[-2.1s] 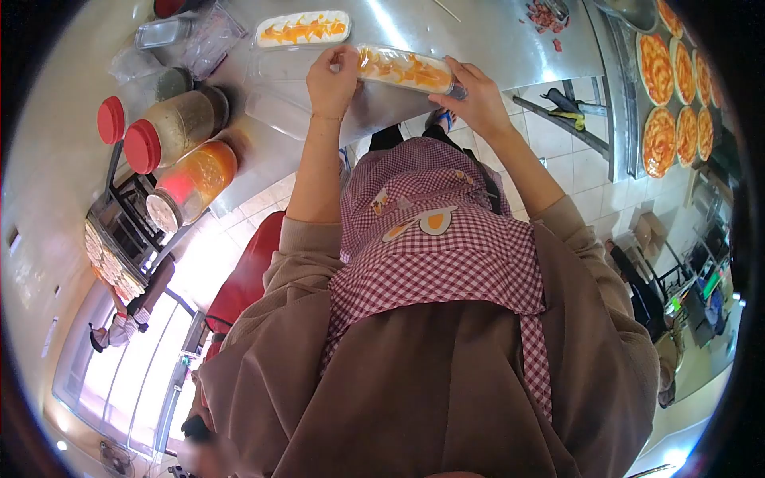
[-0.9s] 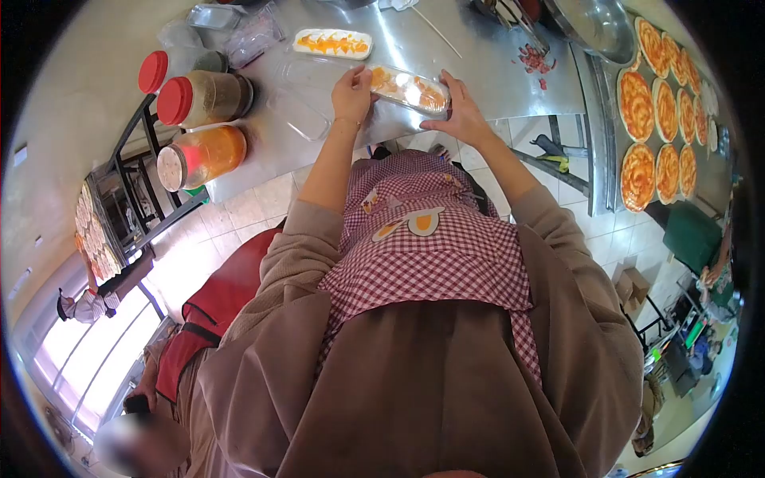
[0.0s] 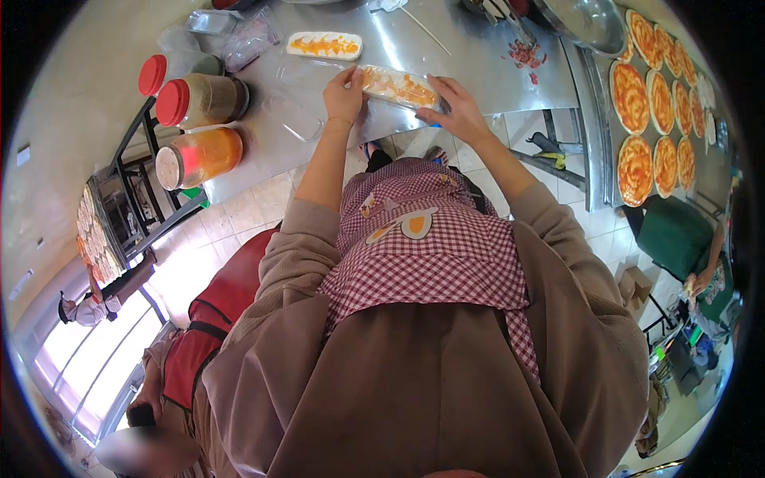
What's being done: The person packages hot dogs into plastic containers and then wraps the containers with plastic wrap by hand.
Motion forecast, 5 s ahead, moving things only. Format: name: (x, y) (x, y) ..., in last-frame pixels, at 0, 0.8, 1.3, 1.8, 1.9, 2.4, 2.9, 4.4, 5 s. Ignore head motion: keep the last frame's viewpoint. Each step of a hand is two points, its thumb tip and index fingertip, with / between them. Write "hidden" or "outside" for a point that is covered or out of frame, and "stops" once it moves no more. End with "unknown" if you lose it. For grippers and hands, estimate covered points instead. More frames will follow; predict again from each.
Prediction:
clear plastic lid: (399, 88) (396, 87) (396, 85) (398, 88) (398, 87) (404, 89) (396, 87) (346, 118) (284, 119)
left hand: (361, 69)/(357, 67) (357, 73)/(356, 74) (360, 70)/(360, 64) (363, 66)/(360, 64) (366, 67)/(363, 61) (380, 78)/(375, 59) (354, 72)/(352, 68) (308, 90)/(299, 87) (260, 112)/(252, 116)
right hand: (422, 112)/(433, 75) (417, 111)/(427, 77) (417, 109)/(429, 77) (421, 112)/(430, 77) (422, 113)/(429, 78) (420, 115)/(426, 80) (422, 112)/(430, 79) (373, 126)/(374, 99) (300, 143)/(298, 117)

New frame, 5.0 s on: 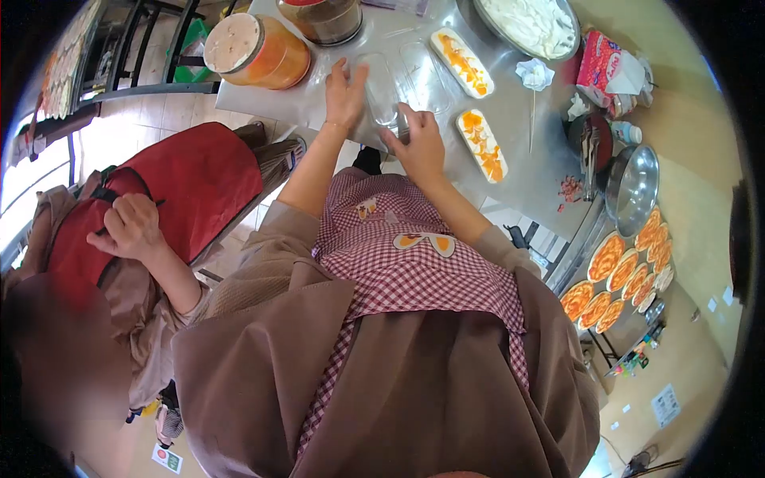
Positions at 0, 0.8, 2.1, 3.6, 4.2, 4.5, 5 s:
clear plastic lid: (381, 94) (363, 70) (373, 79) stops
clear plastic lid: (423, 79) (413, 75) (554, 231) (489, 157) (493, 148) (496, 154) (496, 156)
left hand: (365, 68)/(345, 59) (391, 75)/(386, 57) (540, 227)/(541, 217) (469, 117)/(463, 116) (471, 107)/(466, 103) (478, 115)/(473, 106) (485, 135)/(493, 117)
right hand: (385, 133)/(402, 108) (411, 105)/(417, 97) (546, 227)/(539, 218) (485, 183)/(515, 162) (492, 178)/(515, 158) (491, 184)/(512, 164) (503, 181)/(505, 174)

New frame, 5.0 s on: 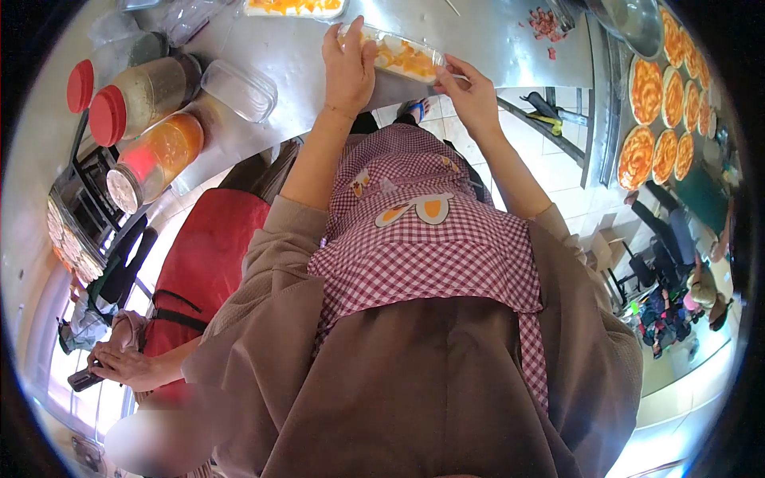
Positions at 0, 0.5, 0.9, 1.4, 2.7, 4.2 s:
clear plastic lid: (398, 55) (400, 55) (399, 56) (402, 56) (590, 150) (594, 177)
right hand: (437, 71)/(443, 59) (438, 66)/(440, 55) (442, 57)/(439, 54) (443, 56)/(439, 50) (609, 168)/(659, 136) (567, 171)/(553, 159)

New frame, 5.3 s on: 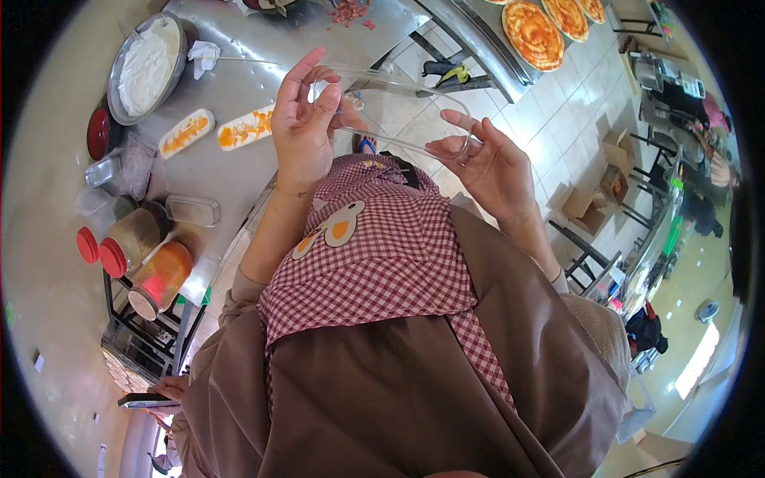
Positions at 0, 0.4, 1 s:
clear plastic lid: (392, 112) (392, 109) (307, 144)
left hand: (334, 87)/(323, 52) (338, 84)/(328, 50) (268, 142)/(259, 129)
right hand: (490, 117)/(443, 112) (487, 125)/(471, 113) (342, 166)/(328, 117)

